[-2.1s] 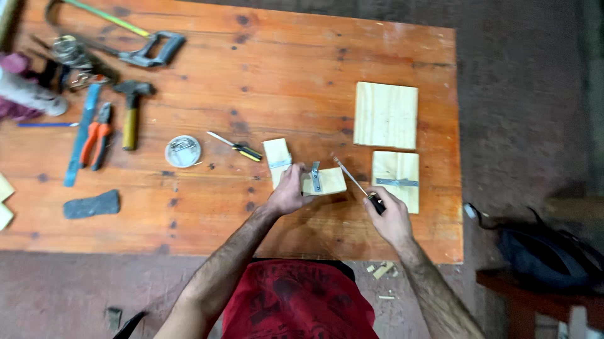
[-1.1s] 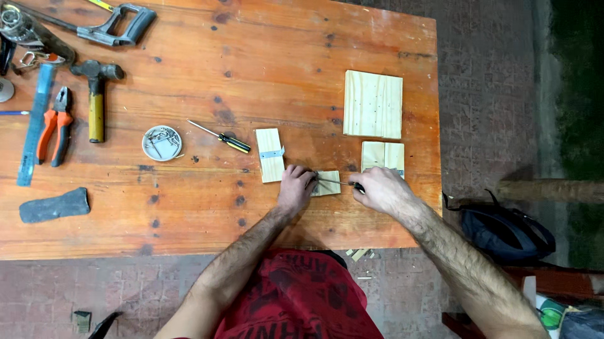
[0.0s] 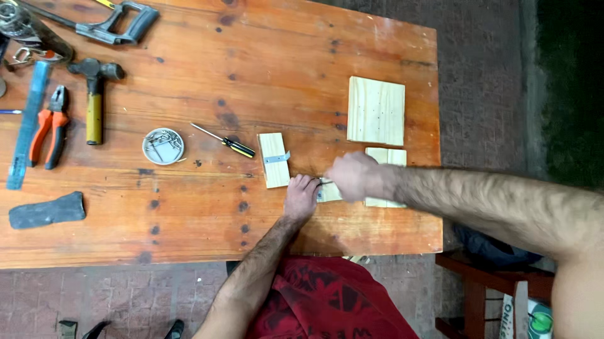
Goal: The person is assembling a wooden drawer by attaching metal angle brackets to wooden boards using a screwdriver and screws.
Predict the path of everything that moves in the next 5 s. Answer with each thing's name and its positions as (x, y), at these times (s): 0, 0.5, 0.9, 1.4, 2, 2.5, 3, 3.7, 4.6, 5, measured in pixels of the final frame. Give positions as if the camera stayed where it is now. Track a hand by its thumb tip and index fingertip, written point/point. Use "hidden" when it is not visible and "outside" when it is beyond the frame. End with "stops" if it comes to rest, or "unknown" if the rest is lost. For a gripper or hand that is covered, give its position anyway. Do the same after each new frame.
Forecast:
long screwdriver with black and green handle: (327, 182) (333, 177) (326, 184) (332, 180) (322, 184) (326, 187) (330, 184) (372, 199) (354, 175) (354, 174)
small wooden board with metal angle bracket: (325, 190) (326, 187) (326, 189) (326, 188) (325, 190) (327, 189) (327, 188) (327, 189) (318, 171) (328, 171)
left hand: (321, 186)/(320, 184) (320, 184)/(320, 181) (319, 187)/(321, 184) (321, 186)/(321, 182) (320, 187)/(319, 181) (320, 188)/(320, 182) (319, 188)/(317, 180) (317, 206)/(319, 161) (312, 195)/(296, 146) (319, 200)/(309, 143)
right hand: (346, 191)/(350, 190) (340, 179)/(340, 181) (347, 190)/(344, 189) (341, 178)/(345, 183) (341, 192)/(343, 192) (346, 187)/(347, 193) (342, 188)/(340, 192) (375, 206)/(369, 199) (347, 180)/(345, 175) (346, 182)/(345, 178)

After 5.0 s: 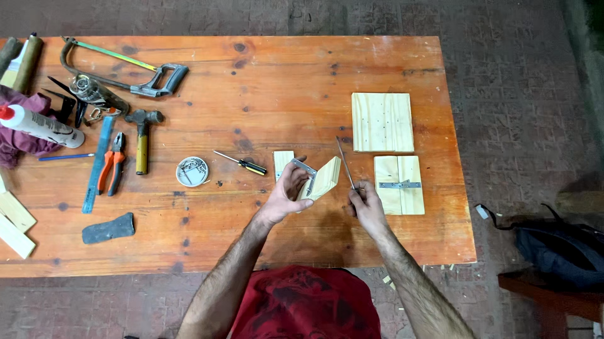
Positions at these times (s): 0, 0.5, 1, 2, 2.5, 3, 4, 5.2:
long screwdriver with black and green handle: (351, 182) (350, 199) (342, 199) (341, 207) stops
small wooden board with metal angle bracket: (322, 180) (320, 177) (325, 174) (348, 193) (363, 170) (366, 176) stops
small wooden board with metal angle bracket: (283, 164) (283, 164) (283, 164) (283, 164) (288, 177) stops
left hand: (316, 207)/(305, 157) (316, 206)/(307, 160) (322, 203)/(302, 168) (308, 203)/(313, 186) (284, 187)/(284, 171) (287, 186)/(288, 176) (285, 193)/(287, 178) (267, 200)/(269, 185)
right hand: (351, 192)/(351, 188) (349, 209)/(353, 202) (331, 217)/(337, 200) (343, 198)/(349, 192) (361, 181)/(371, 174) (336, 184)/(344, 162) (296, 181)/(296, 181) (293, 207)/(293, 205)

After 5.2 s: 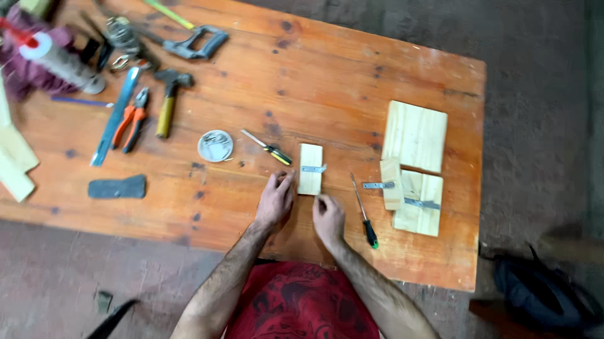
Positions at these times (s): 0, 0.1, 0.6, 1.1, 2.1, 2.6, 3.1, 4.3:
long screwdriver with black and green handle: (364, 215) (364, 215) (364, 215) (364, 215) (362, 211) (363, 215) (370, 188) (332, 159)
left hand: (291, 187)/(296, 172) (284, 189)/(287, 179) (231, 177)/(230, 169) (223, 150)/(228, 150) (304, 170)/(306, 167) (316, 170)/(318, 168) stops
right hand: (315, 200)/(315, 198) (303, 206)/(301, 204) (246, 185)/(243, 179) (237, 172)/(238, 168) (361, 228)/(372, 218) (362, 227)/(371, 217) (374, 206)/(375, 195) (345, 168)/(344, 164)

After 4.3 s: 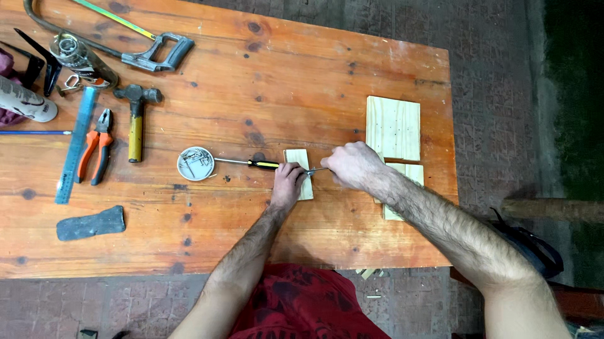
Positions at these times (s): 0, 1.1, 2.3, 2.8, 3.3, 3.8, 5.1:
long screwdriver with black and green handle: (324, 169) (311, 167) (318, 165) (314, 160) (317, 160) stops
right hand: (336, 175)/(335, 171) (318, 167)/(321, 163) (330, 170)/(332, 162) (320, 158)/(319, 157) (320, 159)/(324, 159) (325, 159)/(330, 159) (340, 158)/(332, 167)

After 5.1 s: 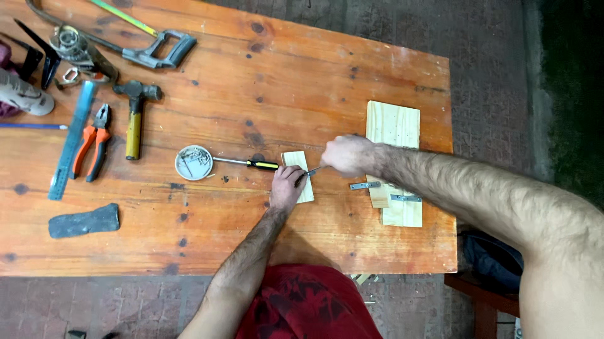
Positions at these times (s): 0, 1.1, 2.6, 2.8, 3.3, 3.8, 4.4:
long screwdriver with black and green handle: (320, 168) (308, 170) (308, 167) (316, 164) (306, 170) (312, 169) (311, 167)
right hand: (341, 164)/(333, 172) (329, 166)/(326, 167) (320, 158)/(331, 163) (323, 162)/(323, 161) (320, 162)/(330, 170) (326, 167)/(334, 173) (319, 157)/(327, 162)

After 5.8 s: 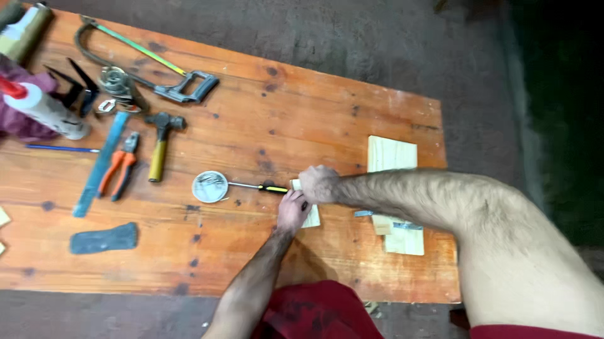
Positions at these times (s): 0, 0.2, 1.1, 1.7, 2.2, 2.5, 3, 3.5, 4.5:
long screwdriver with black and green handle: hidden (315, 198) (322, 194) (321, 193) (320, 192) (322, 190) (318, 194) (319, 194) (336, 189)
right hand: (301, 190)/(309, 190) (321, 197)/(327, 197) (331, 200)/(327, 194) (331, 196)/(335, 188) (336, 187)/(336, 190) (324, 186)/(330, 183) (330, 183)/(336, 187) (333, 186)/(342, 191) (338, 191)/(339, 190)

